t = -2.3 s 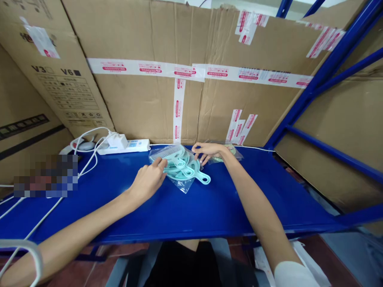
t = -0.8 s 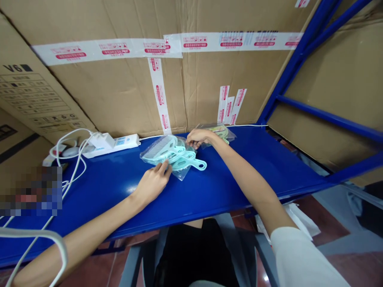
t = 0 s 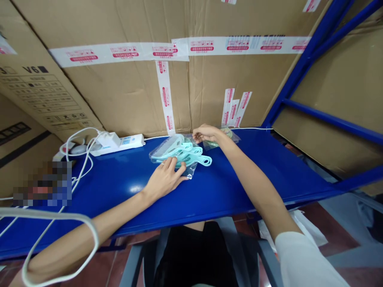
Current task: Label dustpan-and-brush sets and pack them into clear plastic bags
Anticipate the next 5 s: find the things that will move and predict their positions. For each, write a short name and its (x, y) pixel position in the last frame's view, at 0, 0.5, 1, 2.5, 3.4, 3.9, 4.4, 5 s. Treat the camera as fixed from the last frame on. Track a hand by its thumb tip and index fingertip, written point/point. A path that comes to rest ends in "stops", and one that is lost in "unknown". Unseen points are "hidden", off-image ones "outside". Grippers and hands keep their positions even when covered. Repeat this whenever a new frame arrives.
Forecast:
clear plastic bags: (176, 154) (183, 146) (177, 142) (205, 122) (176, 137) (170, 136) (165, 128) (168, 132)
stack of teal dustpans: (181, 156) (183, 149) (177, 148) (182, 168) stops
bunch of teal brushes: (178, 151) (182, 144) (177, 142) (168, 163) stops
left hand: (185, 176)/(182, 165) (168, 158)/(171, 161) (166, 137)/(166, 144) (163, 122)/(154, 106) (164, 139)/(155, 126) (165, 138)/(159, 133) (157, 133)/(150, 131) (157, 135)/(156, 134)
right hand: (191, 136)/(192, 135) (193, 128)/(194, 126) (194, 118)/(198, 117) (232, 75)/(234, 93) (191, 131)/(195, 124) (184, 145)/(195, 116) (190, 136)/(190, 134) (191, 139)/(193, 133)

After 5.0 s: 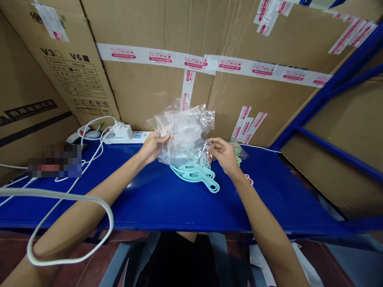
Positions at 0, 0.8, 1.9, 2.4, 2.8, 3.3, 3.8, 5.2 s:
clear plastic bags: (184, 136) (188, 143) (178, 138) (182, 145) (182, 146) (183, 147) (189, 151) (126, 164)
left hand: (173, 136)/(171, 134) (176, 141)/(172, 131) (168, 137)/(161, 116) (171, 140)/(165, 126) (187, 156)/(188, 156) (185, 158)/(188, 147) (194, 170)/(201, 168) (129, 157)/(122, 144)
right hand: (206, 147)/(207, 141) (206, 145)/(214, 138) (203, 164)/(200, 137) (209, 152)/(210, 140) (213, 150)/(213, 141) (208, 155)/(207, 152) (204, 149)/(207, 140) (204, 148)/(206, 139)

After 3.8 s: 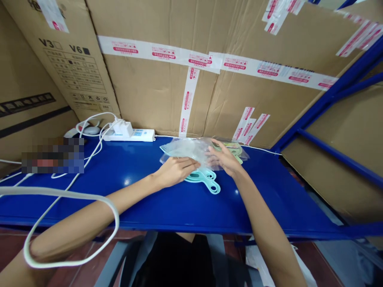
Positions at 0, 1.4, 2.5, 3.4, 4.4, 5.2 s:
clear plastic bags: (191, 151) (125, 163) (122, 154) (125, 156) (112, 157) (112, 157)
left hand: (195, 171)/(202, 169) (128, 155)/(122, 142) (111, 171)/(120, 158) (127, 168)/(134, 149) (141, 155)/(144, 142) (172, 155)/(176, 155)
right hand: (206, 149)/(209, 141) (206, 148)/(209, 139) (134, 173)/(134, 165) (128, 175)/(129, 171) (166, 121)/(170, 126) (179, 155)/(180, 154)

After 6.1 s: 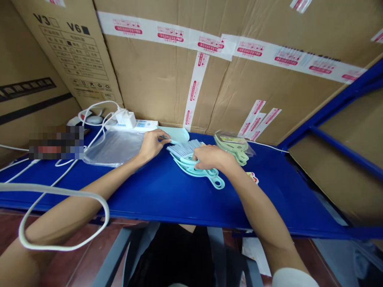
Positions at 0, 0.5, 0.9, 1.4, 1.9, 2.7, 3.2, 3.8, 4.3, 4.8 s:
stack of teal dustpans: (188, 162) (191, 159) (195, 149) (199, 146) (166, 108) (167, 113) (207, 148) (196, 149) (187, 142) (186, 144)
bunch of teal brushes: (187, 153) (191, 144) (257, 113) (240, 109) (193, 159) (188, 139) (223, 112) (210, 131) (201, 128) (199, 129)
left hand: (171, 140)/(170, 139) (171, 138)/(170, 137) (181, 148)/(185, 147) (186, 150)/(185, 150) (158, 123)/(156, 125) (159, 126)/(157, 127) (195, 166)/(197, 162) (182, 155)/(188, 158) (195, 164)/(200, 153) (200, 172)/(205, 167)
right hand: (197, 168)/(196, 163) (203, 157)/(200, 154) (255, 134)/(261, 135) (235, 126)/(238, 123) (205, 176)/(202, 170) (199, 153)/(193, 144) (222, 130)/(224, 124) (212, 145)/(214, 139) (198, 140)/(202, 136) (197, 142)/(201, 138)

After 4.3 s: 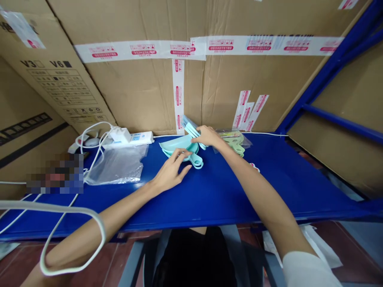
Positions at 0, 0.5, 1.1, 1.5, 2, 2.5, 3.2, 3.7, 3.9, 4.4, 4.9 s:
stack of teal dustpans: (180, 147) (180, 148) (173, 144) (171, 142) (167, 138) (169, 139) (166, 140) stops
bunch of teal brushes: (192, 130) (191, 131) (190, 129) (190, 129) (199, 138) (198, 138) (196, 138) (196, 137) (196, 136) (194, 132) (194, 132)
left hand: (191, 166)/(194, 155) (197, 174)/(202, 167) (182, 162)/(186, 150) (174, 155)/(178, 151) (173, 153)/(176, 150) (176, 156)/(177, 149) (173, 155)/(174, 143) (174, 154)/(174, 143) (152, 140)/(150, 134) (143, 160)/(142, 147) (150, 142)/(153, 133)
right hand: (192, 142)/(195, 138) (191, 144)/(195, 140) (187, 140)/(189, 139) (187, 139)/(191, 138) (193, 149)/(197, 146) (194, 149)/(193, 146) (195, 149)/(195, 145) (195, 150)/(193, 142) (192, 149)/(192, 139) (236, 130)/(241, 131) (241, 142)/(243, 139)

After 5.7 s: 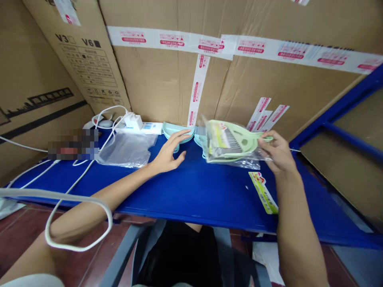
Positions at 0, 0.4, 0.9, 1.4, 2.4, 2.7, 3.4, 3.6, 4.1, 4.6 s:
bagged green dustpan-and-brush set: (232, 143) (217, 152) (215, 153) (213, 154) (214, 155) (214, 155) (216, 156) (234, 139) (243, 149) (239, 149)
yellow-green label card: (219, 136) (203, 147) (201, 146) (202, 146) (200, 149) (200, 147) (195, 157) (192, 150) (195, 167) (195, 177)
left hand: (185, 151)/(193, 138) (187, 153)/(193, 151) (188, 155)/(191, 155) (187, 156)/(191, 157) (187, 159)/(188, 162) (187, 158)/(187, 161) (186, 158)/(187, 164) (183, 152)/(191, 152) (186, 169)/(190, 169) (188, 179)/(201, 160)
right hand: (254, 142)/(264, 139) (238, 145)/(243, 144) (236, 146)/(241, 146) (237, 146)/(241, 145) (238, 146)/(243, 145) (239, 146)/(243, 145) (241, 145)/(246, 145) (262, 139)/(267, 139) (260, 148)/(271, 149) (253, 143)/(254, 142)

